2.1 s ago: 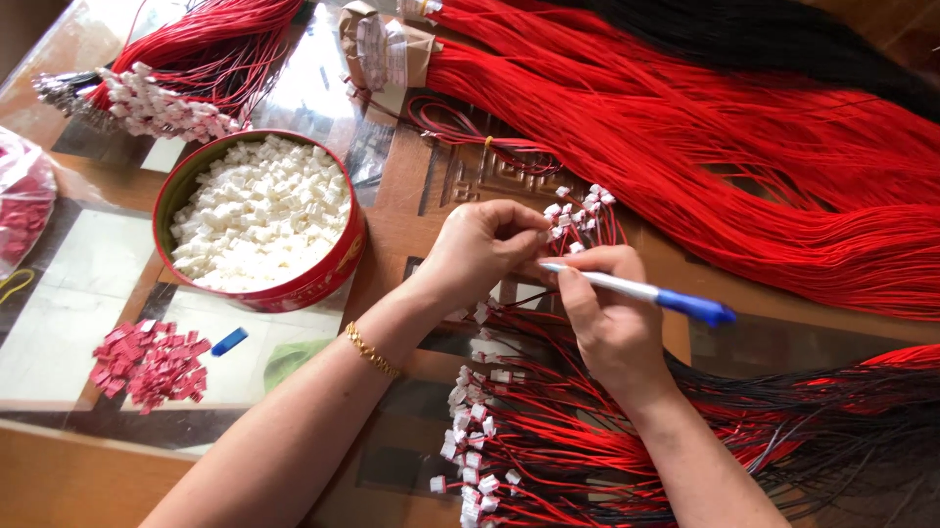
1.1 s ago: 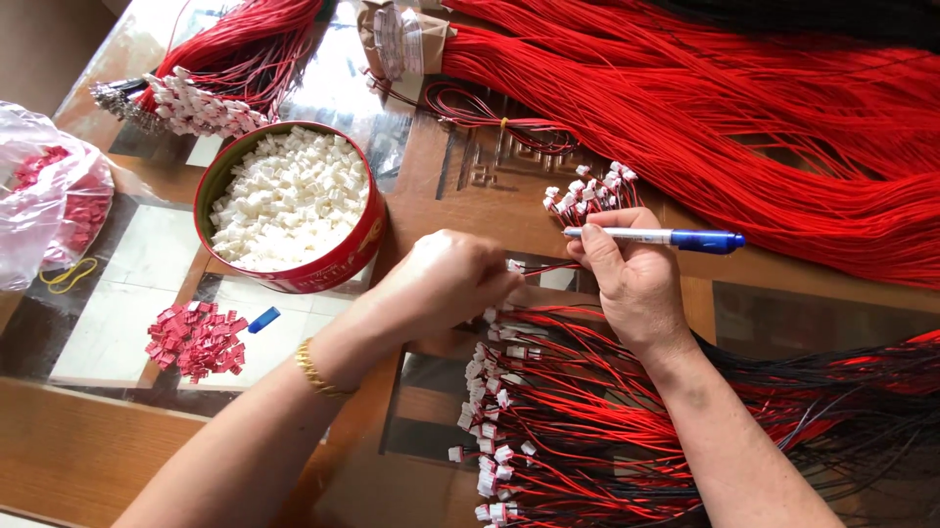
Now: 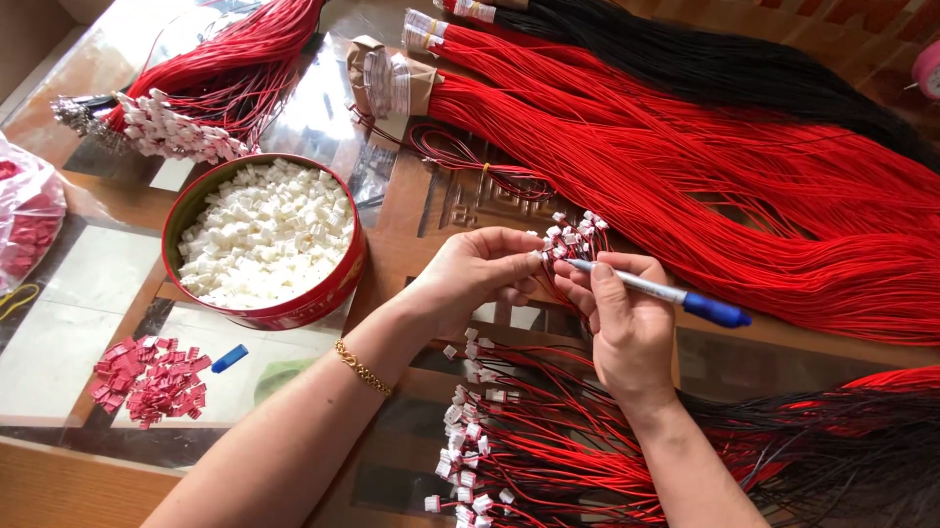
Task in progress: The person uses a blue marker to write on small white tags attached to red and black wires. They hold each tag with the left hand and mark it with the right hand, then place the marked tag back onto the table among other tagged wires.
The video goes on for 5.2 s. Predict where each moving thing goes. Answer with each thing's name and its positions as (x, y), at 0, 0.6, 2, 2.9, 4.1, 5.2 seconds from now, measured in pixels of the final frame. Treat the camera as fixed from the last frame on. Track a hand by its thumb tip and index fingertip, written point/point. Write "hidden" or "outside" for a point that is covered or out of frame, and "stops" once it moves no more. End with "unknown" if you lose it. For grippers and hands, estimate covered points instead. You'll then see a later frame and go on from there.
blue and white marker: (658, 290) (640, 304) (633, 306) (653, 315) (637, 313) (631, 314)
right hand: (605, 263)/(601, 258) (572, 273)/(579, 265) (566, 280)/(575, 277) (580, 276)/(592, 271) (567, 280)/(575, 278) (564, 278)/(577, 282)

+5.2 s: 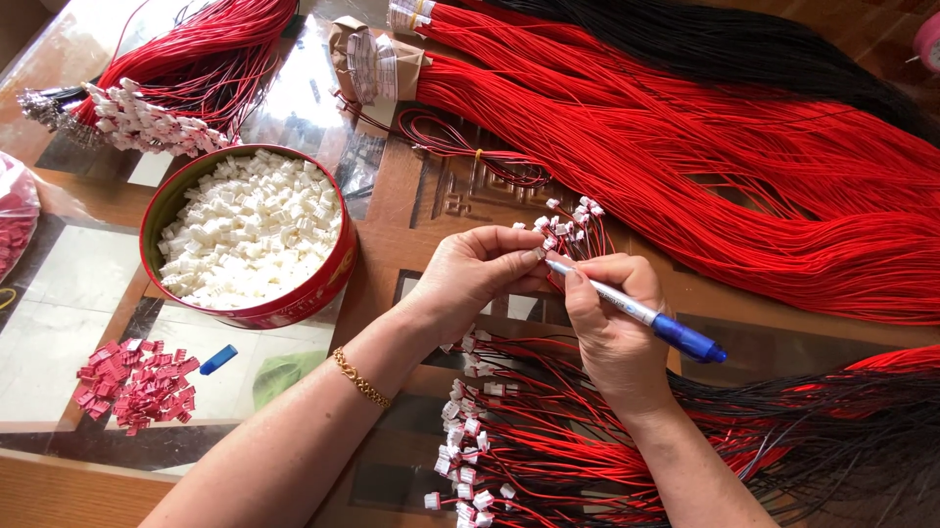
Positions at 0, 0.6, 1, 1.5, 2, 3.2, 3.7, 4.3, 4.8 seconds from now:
blue and white marker: (636, 309) (637, 307) (640, 309) (615, 304) (631, 280) (655, 282) (635, 304) stops
red-black wire with white tag: (548, 252) (545, 259) (548, 262) (521, 240) hidden hidden hidden hidden hidden
red-black wire with white tag: hidden hidden hidden hidden (495, 335) (530, 268) (548, 258) stops
left hand: (533, 257)/(537, 239) (537, 261)/(541, 244) (541, 261)/(544, 246) (515, 237)/(501, 206) (484, 330)/(513, 331) (525, 273)/(522, 258) (533, 265)/(544, 249) (538, 267)/(541, 250) (541, 270)/(543, 253)
right hand: (565, 273)/(578, 276) (570, 272)/(584, 279) (575, 272)/(586, 281) (552, 294)/(557, 291) (572, 265)/(575, 261) (610, 253)/(606, 256) (571, 279)/(580, 278) stops

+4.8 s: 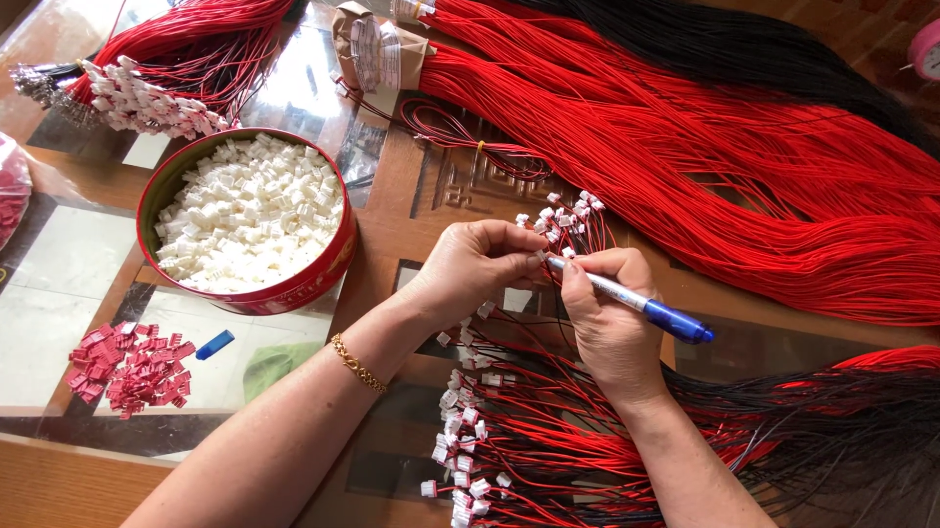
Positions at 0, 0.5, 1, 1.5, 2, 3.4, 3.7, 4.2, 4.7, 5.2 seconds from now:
blue and white marker: (629, 298) (629, 298) (617, 303) (636, 275) (632, 275) (632, 307) (634, 308) (633, 307) (633, 315) (636, 314)
red-black wire with white tag: hidden hidden hidden (498, 293) (516, 287) (541, 267) (542, 267) (543, 270) hidden hidden
left hand: (536, 262)/(539, 245) (540, 266)/(540, 246) (530, 247)/(529, 220) (511, 315)/(515, 305) (510, 301)/(513, 292) (538, 267)/(542, 248) (539, 268)/(535, 254) (544, 268)/(532, 255) (542, 261)/(540, 250) (534, 267)/(542, 249)
right hand: (568, 270)/(578, 274) (568, 270)/(578, 272) (554, 283)/(563, 284) (574, 257)/(580, 255) (575, 256)/(578, 254) (571, 282)/(582, 284) stops

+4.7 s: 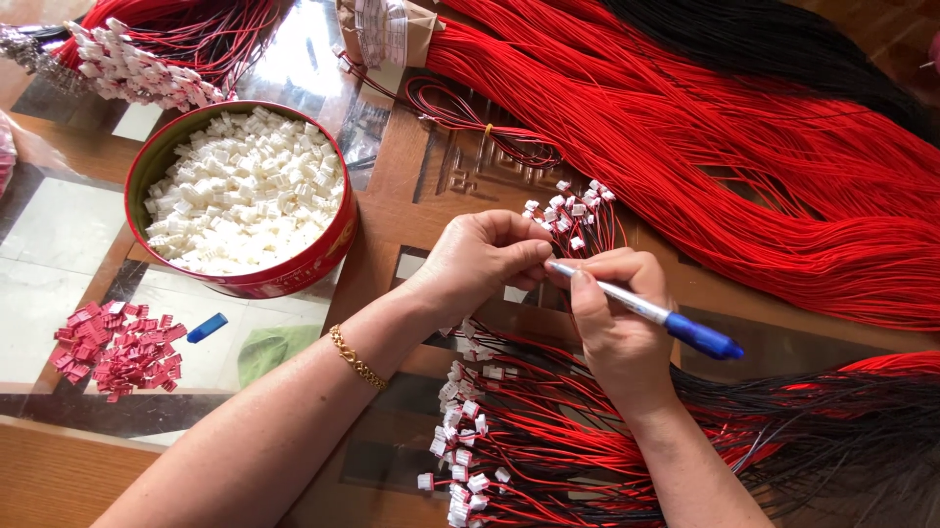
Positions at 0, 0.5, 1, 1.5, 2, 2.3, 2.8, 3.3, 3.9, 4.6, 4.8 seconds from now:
blue and white marker: (643, 308) (646, 307) (641, 303) (647, 303) (645, 303) (646, 302) (613, 307) (621, 287) (653, 277) (650, 287) (638, 296)
left hand: (549, 248)/(546, 238) (540, 255)/(549, 237) (546, 253)/(551, 234) (547, 253)/(553, 239) (551, 255)/(554, 241) (550, 253)/(554, 241) (541, 240)/(542, 229) (468, 312)/(479, 300) (532, 245)/(539, 233) stops
right hand: (578, 270)/(589, 280) (579, 268)/(587, 273) (575, 267)/(585, 273) (584, 267)/(592, 271) (582, 267)/(589, 271) (584, 266)/(592, 274) (541, 290)/(550, 289) (546, 279)/(551, 275) (595, 248)/(594, 248) (586, 250)/(592, 249) (571, 265)/(584, 268)

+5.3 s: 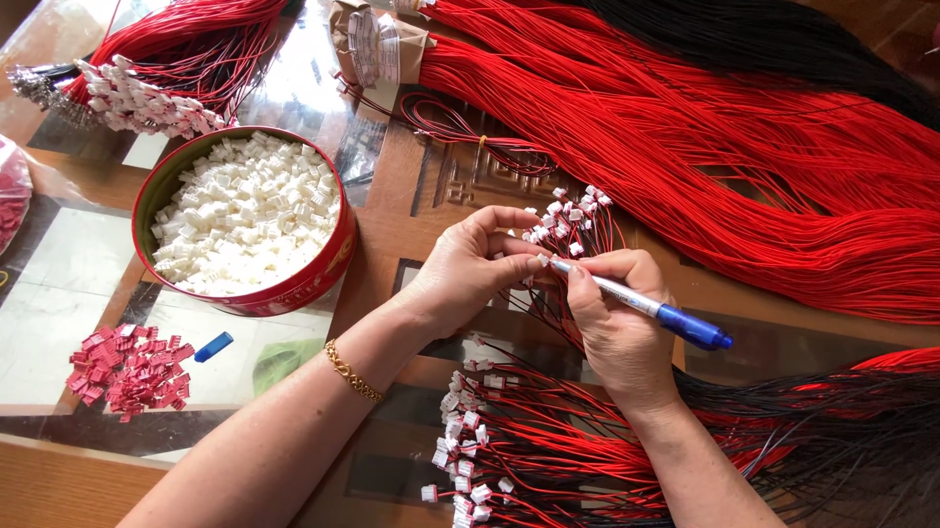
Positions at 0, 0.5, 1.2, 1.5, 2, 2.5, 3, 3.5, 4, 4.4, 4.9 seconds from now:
blue and white marker: (640, 302) (637, 305) (636, 303) (648, 283) (640, 302) (640, 302) (644, 306) (646, 308) (642, 307) (654, 308) (661, 301)
red-black wire with white tag: (543, 260) (544, 262) (537, 241) hidden hidden hidden hidden hidden hidden hidden hidden
red-black wire with white tag: hidden hidden hidden (533, 265) (538, 257) (542, 255) (548, 260) (551, 260) (550, 258) (552, 259) hidden
left hand: (538, 261)/(533, 218) (543, 264)/(534, 222) (538, 251)/(528, 232) (527, 260)/(538, 243) (535, 269)/(538, 245) (538, 260)/(543, 236) (549, 260)/(535, 242) (550, 261)/(527, 247) (549, 260)/(526, 246) (547, 257)/(526, 245) (534, 249)/(549, 242)
right hand: (573, 274)/(583, 276) (570, 270)/(580, 277) (570, 276)/(575, 278) (591, 256)/(593, 257) (579, 273)/(588, 276) (578, 271)/(588, 276) (580, 273)/(591, 277) (582, 271)/(589, 279) (582, 272)/(589, 281) (585, 269)/(595, 280) (597, 268)/(598, 270)

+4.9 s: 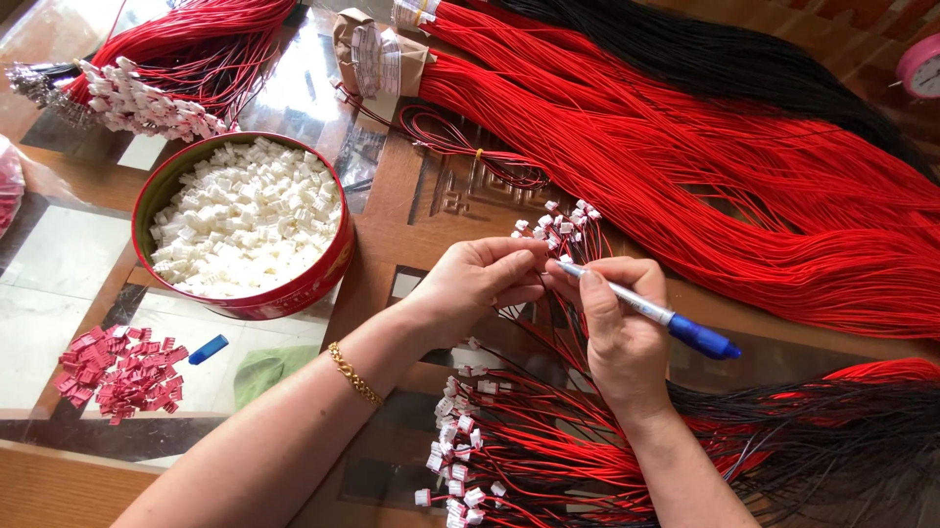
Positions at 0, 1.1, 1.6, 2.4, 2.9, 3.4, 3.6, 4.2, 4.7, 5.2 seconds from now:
blue and white marker: (648, 308) (635, 316) (633, 315) (622, 304) (630, 288) (641, 293) (653, 310) (630, 322) stops
red-black wire with white tag: (540, 265) (544, 265) (546, 267) (535, 246) hidden hidden hidden hidden hidden hidden
red-black wire with white tag: hidden hidden hidden (487, 296) (485, 293) (534, 269) (535, 266) stops
left hand: (526, 256)/(540, 250) (539, 272)/(544, 251) (541, 272)/(544, 251) (516, 250)/(528, 222) (471, 313)/(491, 292) (528, 270)/(534, 255) (527, 262)/(532, 255) (529, 267)/(533, 253) (535, 274)/(535, 257) (538, 277)/(539, 258)
right hand: (588, 276)/(589, 278) (571, 283)/(579, 286) (569, 281)/(578, 284) (557, 288)/(560, 287) (570, 272)/(575, 268) (585, 269)/(587, 267) (590, 274)/(597, 276) (573, 285)/(580, 290) (565, 284)/(576, 288) (564, 285)/(575, 291)

